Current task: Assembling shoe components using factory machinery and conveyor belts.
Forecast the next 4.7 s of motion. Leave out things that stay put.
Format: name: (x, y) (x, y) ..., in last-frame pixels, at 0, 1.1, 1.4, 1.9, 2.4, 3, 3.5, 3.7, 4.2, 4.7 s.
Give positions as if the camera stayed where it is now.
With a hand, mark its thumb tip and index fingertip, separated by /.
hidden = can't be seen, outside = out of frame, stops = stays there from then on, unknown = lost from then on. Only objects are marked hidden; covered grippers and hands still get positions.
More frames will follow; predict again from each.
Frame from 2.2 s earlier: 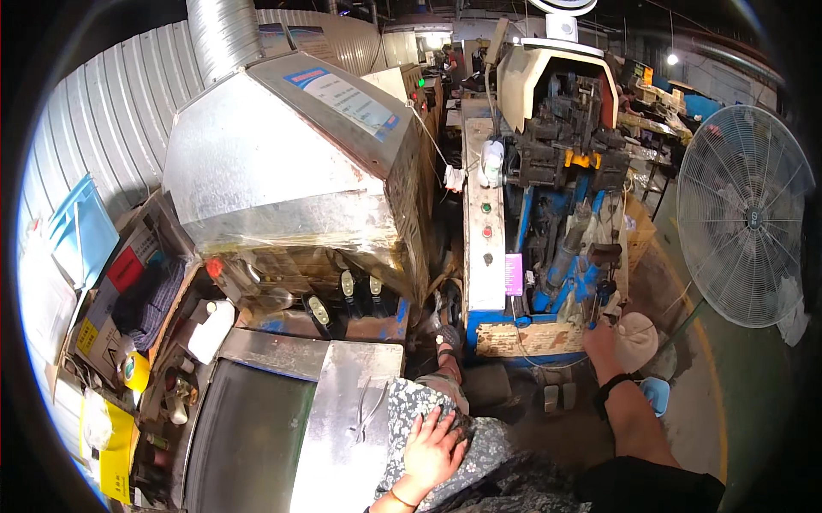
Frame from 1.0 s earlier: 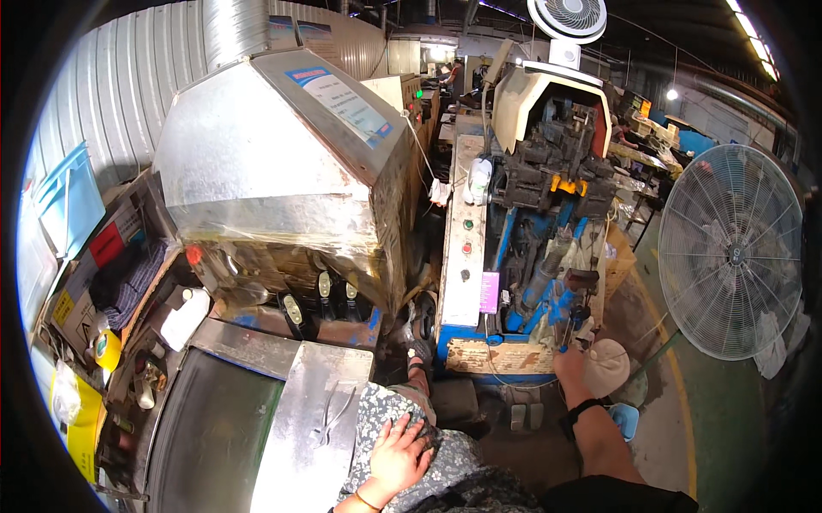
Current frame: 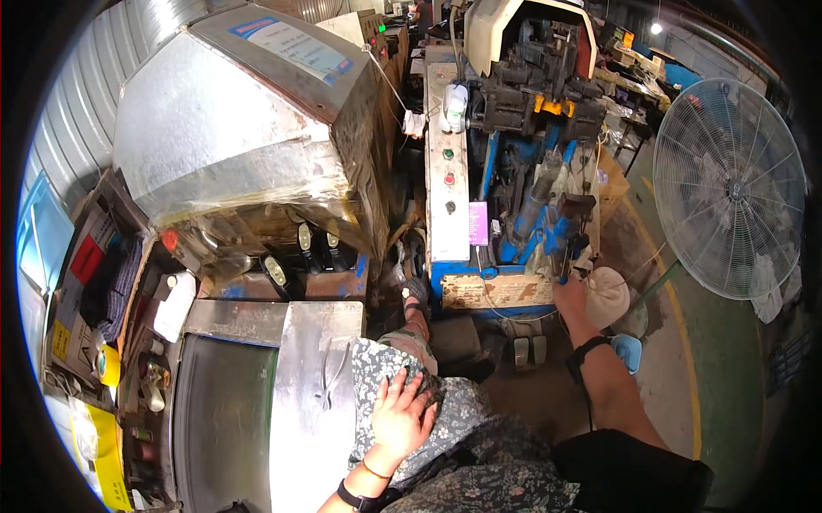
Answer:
black leather shoe with white insole: (234, 508) (234, 508) (234, 508) (234, 508) (234, 508) (234, 508) (234, 508) (234, 508) (234, 508) outside
left hand: (433, 407)/(429, 395) (432, 404)/(428, 393) (433, 406)/(429, 394) (434, 405)/(431, 392) (431, 406)/(427, 393) (432, 407)/(428, 395) (431, 407)/(427, 395) (430, 407)/(426, 396) (416, 422)/(413, 402) outside/(235, 511)
right hand: (556, 284)/(567, 280) (556, 281)/(563, 282) (555, 285)/(563, 283) (714, 403)/(699, 417) (730, 420)/(721, 436) (736, 403)/(729, 419) (732, 402)/(728, 416) (731, 411)/(728, 426) (685, 470)/(681, 492) (384, 408)/(387, 402)

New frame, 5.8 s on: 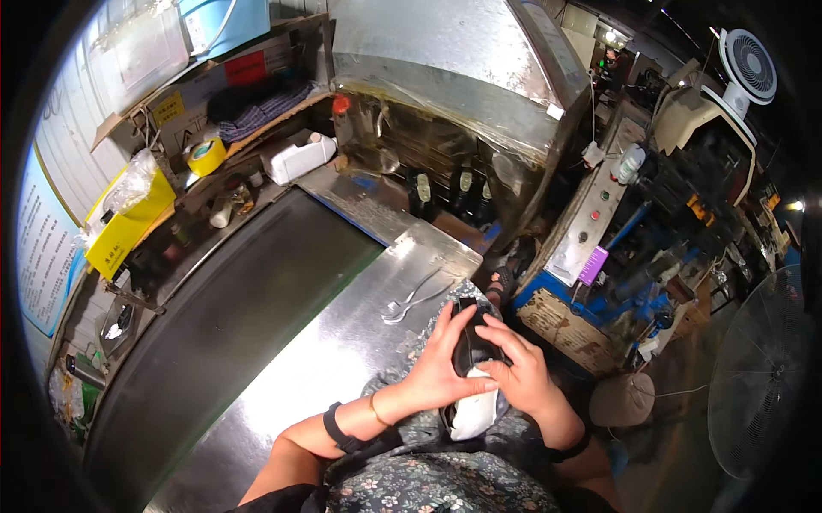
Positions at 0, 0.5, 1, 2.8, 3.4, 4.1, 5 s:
black leather shoe with white insole: (471, 372) (480, 358) (489, 352) (478, 365) (480, 369) (495, 359) (367, 375)
left hand: (492, 388)/(473, 307) (496, 383)/(481, 326) (479, 331)/(470, 290) (433, 363)/(427, 338) (497, 341)/(494, 314) (483, 339)/(484, 309) (309, 319)/(311, 312)
right hand: (477, 367)/(482, 330) (493, 375)/(488, 343) (498, 369)/(493, 363) (463, 379)/(495, 346) (516, 327)/(494, 309) (491, 338)/(492, 311) (414, 337)/(407, 327)

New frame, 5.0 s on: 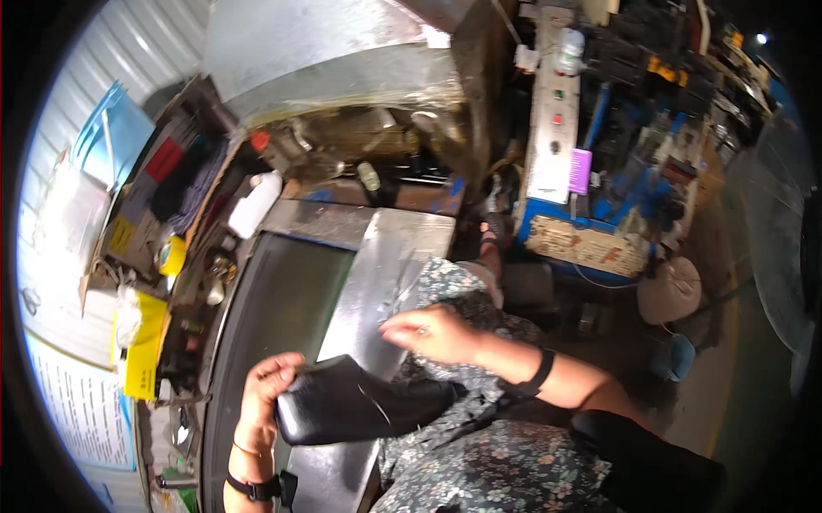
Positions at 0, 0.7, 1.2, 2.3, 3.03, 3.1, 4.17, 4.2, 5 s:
black leather shoe with white insole: (353, 404) (325, 176) (339, 163) stops
black leather shoe with white insole: hidden hidden hidden (251, 507) (259, 482) (245, 468) (369, 349) (398, 340) (471, 365)
left hand: (293, 369)/(297, 357) (342, 183)/(313, 181) (373, 218)/(371, 195) (253, 496)/(250, 493) (263, 476)/(259, 480) (257, 477)/(240, 480) (323, 415)/(341, 399) (343, 403)/(361, 384) (470, 354)/(441, 296)
right hand: (395, 343)/(387, 335) (408, 337)/(397, 324) (412, 337)/(403, 324) (424, 325)/(419, 323) (418, 322)/(410, 319) (420, 320)/(412, 317) (418, 341)/(403, 257) (442, 340)/(424, 247) (460, 340)/(445, 308)

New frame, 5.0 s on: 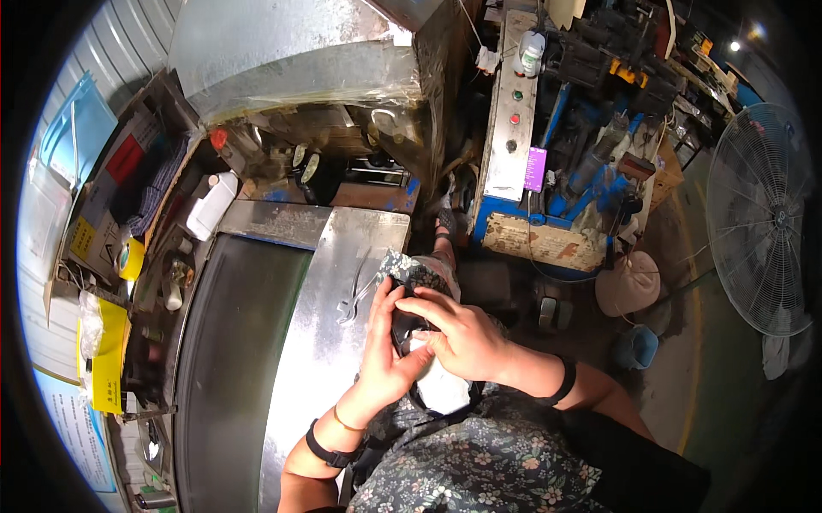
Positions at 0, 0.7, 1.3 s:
left hand: (431, 346)/(399, 288) (423, 323)/(402, 290) (421, 312)/(403, 278)
right hand: (420, 332)/(404, 299) (456, 324)/(442, 318) (446, 354)/(452, 307)

